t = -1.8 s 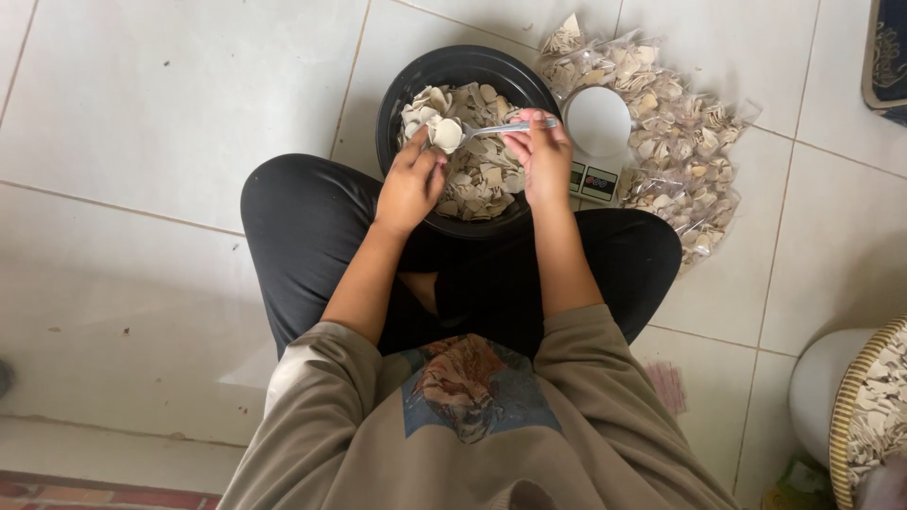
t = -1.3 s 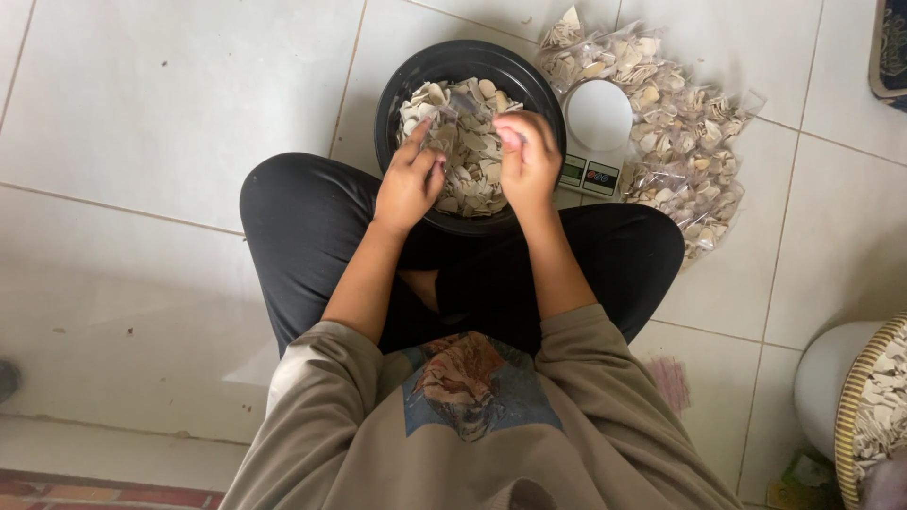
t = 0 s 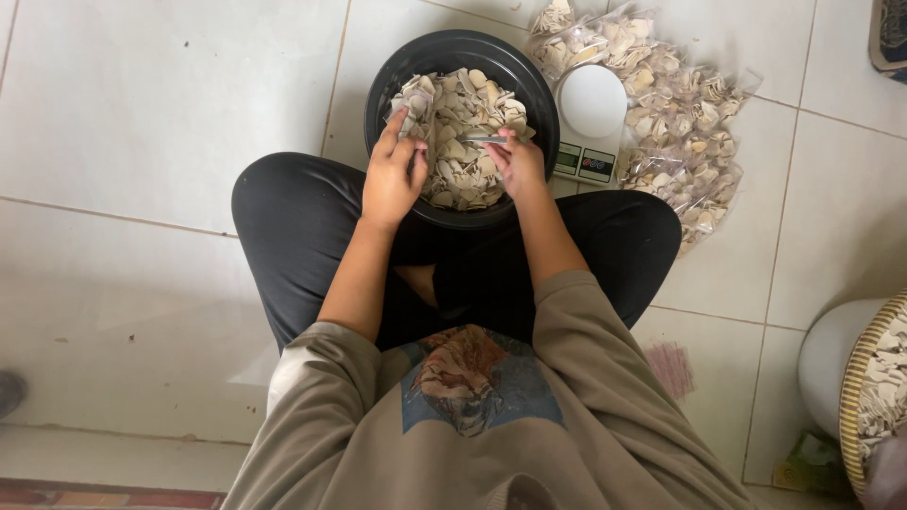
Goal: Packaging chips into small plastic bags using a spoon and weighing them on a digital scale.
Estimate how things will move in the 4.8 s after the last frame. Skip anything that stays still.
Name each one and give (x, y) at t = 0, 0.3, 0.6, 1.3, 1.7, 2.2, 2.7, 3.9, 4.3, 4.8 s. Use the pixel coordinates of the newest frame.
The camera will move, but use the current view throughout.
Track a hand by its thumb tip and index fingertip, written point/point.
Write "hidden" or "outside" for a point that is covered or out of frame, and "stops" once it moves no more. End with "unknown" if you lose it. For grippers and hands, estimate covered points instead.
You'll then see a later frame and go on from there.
metal spoon: (476, 137) (476, 135) (475, 130) (497, 105) (465, 98) (518, 114) (575, 131) (523, 122) (510, 122) (502, 125)
small clear plastic bag: (417, 119) (418, 119) (419, 120) (421, 126) (430, 123) (445, 126) (443, 130) (372, 115) stops
left hand: (420, 148)/(422, 146) (420, 149)/(421, 147) (423, 151)/(423, 150) (426, 151)/(426, 149) (432, 155)/(431, 151) (440, 162)/(442, 163) (403, 144)/(410, 138) (364, 130)/(369, 107) (353, 126)/(362, 100) (356, 127)/(364, 100)
right hand: (516, 130)/(504, 132) (515, 125)/(500, 125) (516, 122)/(502, 121) (551, 101)/(535, 98) (487, 68)/(475, 74) (507, 76)/(493, 73) (472, 138)/(468, 138) (567, 109)/(551, 112) (553, 111)/(537, 113) (548, 118)/(533, 115)

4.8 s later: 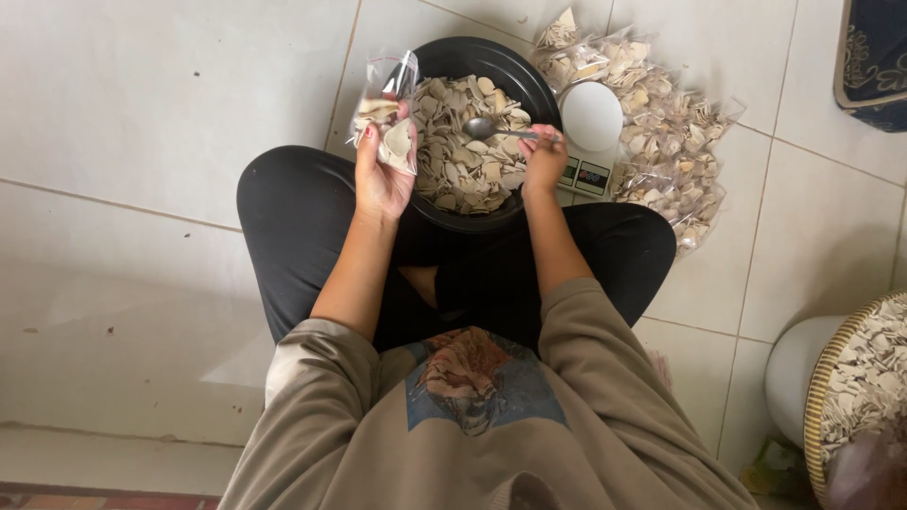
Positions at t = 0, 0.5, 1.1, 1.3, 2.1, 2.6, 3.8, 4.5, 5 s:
metal spoon: (507, 132) (500, 138) (487, 138) (485, 136) (517, 130) (504, 98) hidden (740, 185) hidden
small clear plastic bag: (387, 113) (389, 112) (388, 114) (389, 115) (408, 118) (438, 126) (450, 140) (605, 130) (597, 111)
left hand: (373, 122)/(381, 96) (368, 122)/(378, 93) (363, 120)/(383, 101) (363, 120)/(385, 102) (386, 124)/(399, 116) (414, 132)/(426, 120) (418, 132)/(445, 127) (444, 145)/(471, 151) (444, 144)/(465, 150)
right hand: (553, 128)/(539, 124) (550, 137)/(535, 134) (530, 139)/(517, 134) (527, 138)/(511, 133) (560, 133)/(544, 128) (560, 70)/(537, 79) (491, 167)/(479, 130) (644, 115)/(644, 123) (622, 123)/(623, 123)

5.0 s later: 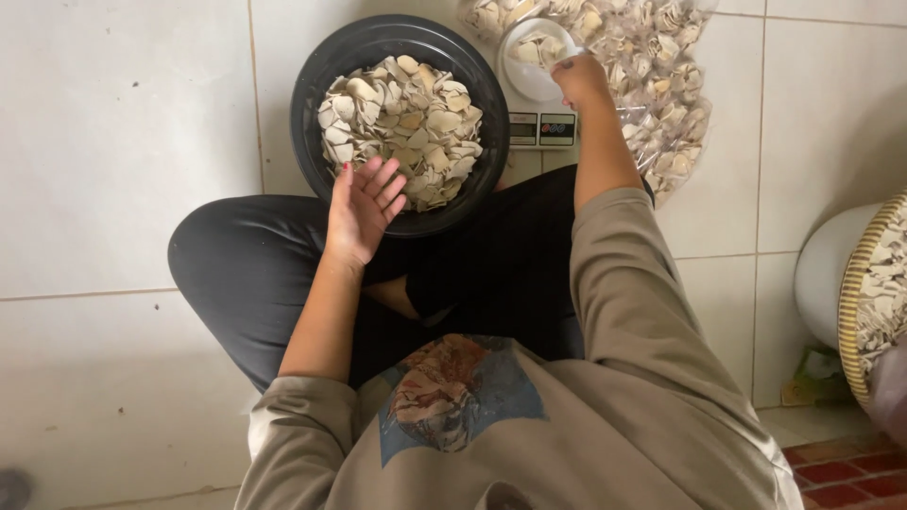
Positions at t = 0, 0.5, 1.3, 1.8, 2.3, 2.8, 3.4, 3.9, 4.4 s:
metal spoon: hidden hidden hidden hidden (544, 73) (440, 40) hidden hidden hidden
small clear plastic bag: (540, 51) (539, 60) (540, 58) (541, 54) (501, 3) outside stops
left hand: (348, 166)/(380, 161) (343, 172)/(370, 167) (346, 174)/(369, 169) (351, 175)/(373, 169) (358, 171)/(379, 163) (356, 166)/(377, 159) (362, 166)/(381, 159) (362, 176)/(379, 169) (370, 177)/(384, 169)
right hand: (559, 68)/(562, 66) (577, 88)/(573, 67) (571, 99)/(577, 90) (554, 75)/(558, 72) outside outside outside (641, 302)/(673, 302) (656, 326)/(664, 340)

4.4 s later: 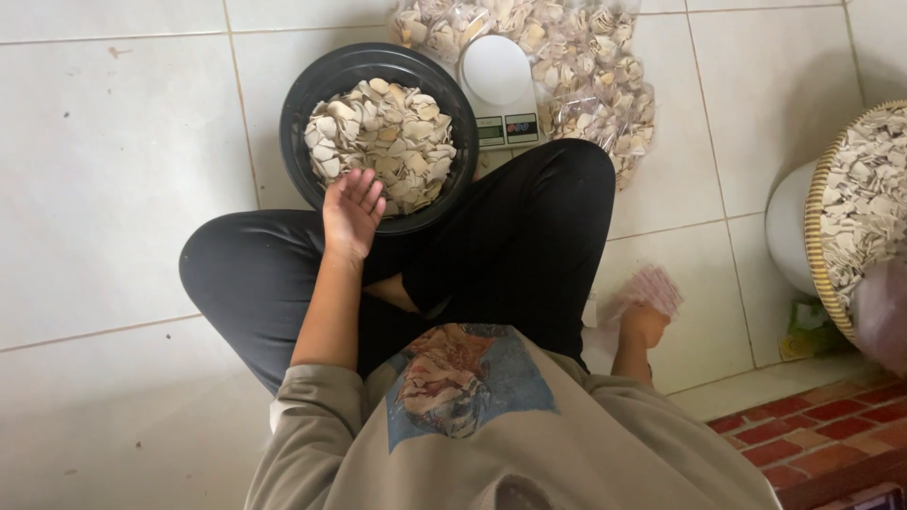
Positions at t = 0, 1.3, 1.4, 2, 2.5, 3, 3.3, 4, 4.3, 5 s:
small clear plastic bag: (635, 299) (373, 173) (373, 176) (361, 159) (351, 159) (335, 146) (336, 159) (355, 161) (358, 165) (324, 160)
left hand: (344, 177)/(357, 170) (343, 163)/(342, 148) (343, 162)/(343, 146) (358, 162)/(344, 150) (355, 164)/(341, 159) (353, 164)/(339, 155) (353, 173)/(349, 169) (375, 189)/(356, 160) (359, 175)/(363, 172) (322, 161)/(324, 156)
right hand: (637, 296)/(648, 308) (386, 140)/(383, 105) (379, 159)/(375, 126) (369, 157)/(370, 150) (373, 141)/(368, 100) (346, 161)/(346, 111) (332, 176)/(334, 132) (366, 151)/(368, 154) (373, 150)/(370, 155) (407, 85)/(400, 116)

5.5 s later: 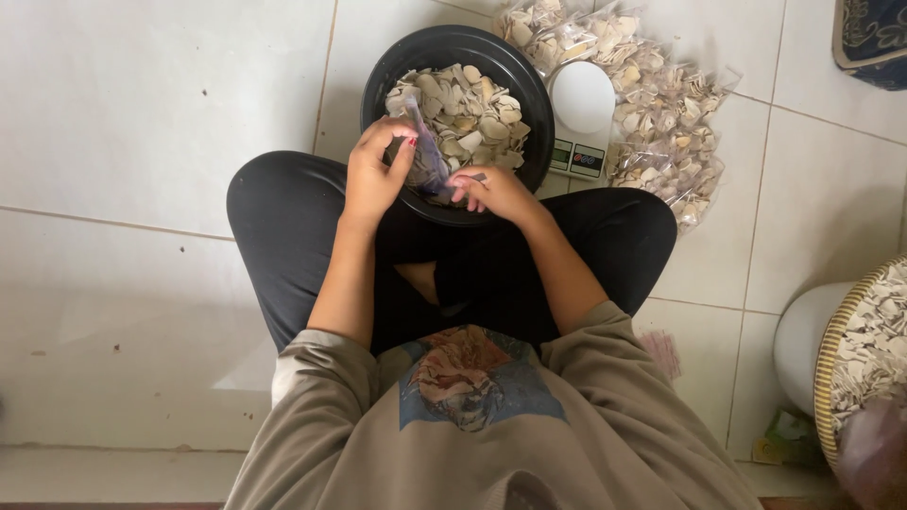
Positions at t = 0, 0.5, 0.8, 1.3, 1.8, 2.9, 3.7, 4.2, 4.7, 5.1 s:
metal spoon: (461, 184) (490, 139) (430, 176) (452, 144) (476, 109) (521, 132) (510, 147) (508, 140) (488, 139) (497, 128)
small clear plastic bag: (427, 150) (418, 155) (400, 160) (410, 159) (409, 155) (434, 176) (430, 171) (435, 169) (429, 162) (440, 181)
left hand: (412, 138)/(415, 133) (410, 144)/(412, 141) (396, 144)/(398, 140) (397, 145)/(398, 139) (400, 149)/(399, 142) (420, 167)/(422, 160) (409, 166)/(417, 158) (415, 163)/(419, 149) (418, 165)/(416, 157) (428, 176)/(431, 166)
right hand: (461, 177)/(453, 178) (503, 137)/(491, 134) (427, 173)/(417, 167) (456, 145)/(445, 139) (490, 109)/(475, 106) (541, 102)/(530, 124) (525, 122)/(512, 142) (538, 115)/(517, 130) (519, 125)/(496, 132) (527, 113)/(502, 121)

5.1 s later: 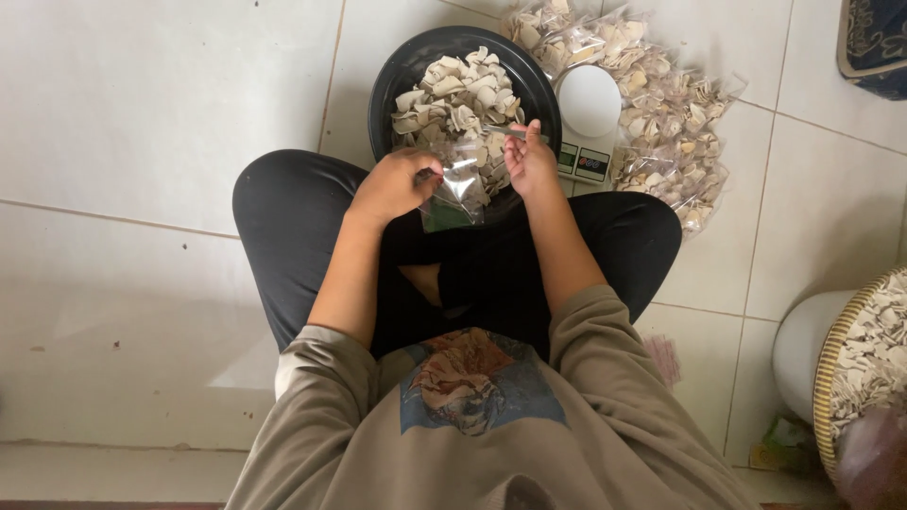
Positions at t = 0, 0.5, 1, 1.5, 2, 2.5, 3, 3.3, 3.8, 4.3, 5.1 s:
metal spoon: (507, 132) (502, 129) (538, 115) (502, 136) (492, 137) (514, 116) (479, 119) (529, 141) (491, 145) (486, 141) (503, 110)
small clear plastic bag: (452, 184) (460, 184) (458, 169) (463, 162) (453, 156) (452, 152) (452, 152) (455, 144) (452, 149) stops
left hand: (441, 180)/(443, 170) (450, 179)/(455, 171) (449, 177)/(450, 174) (453, 171)/(453, 165) (449, 166)/(446, 159) (447, 164)/(447, 157) (448, 159)/(449, 153) (455, 162)/(453, 156) (450, 167)/(447, 162) stops
right hand: (538, 118)/(513, 125) (522, 95)/(503, 118) (581, 103)/(556, 110) (536, 130)/(515, 132) (520, 128)/(497, 130) (560, 106)/(529, 111) (500, 100)/(490, 107) (569, 117)/(546, 129) (521, 137)/(501, 137) (520, 131)/(497, 130) (543, 83)/(515, 100)

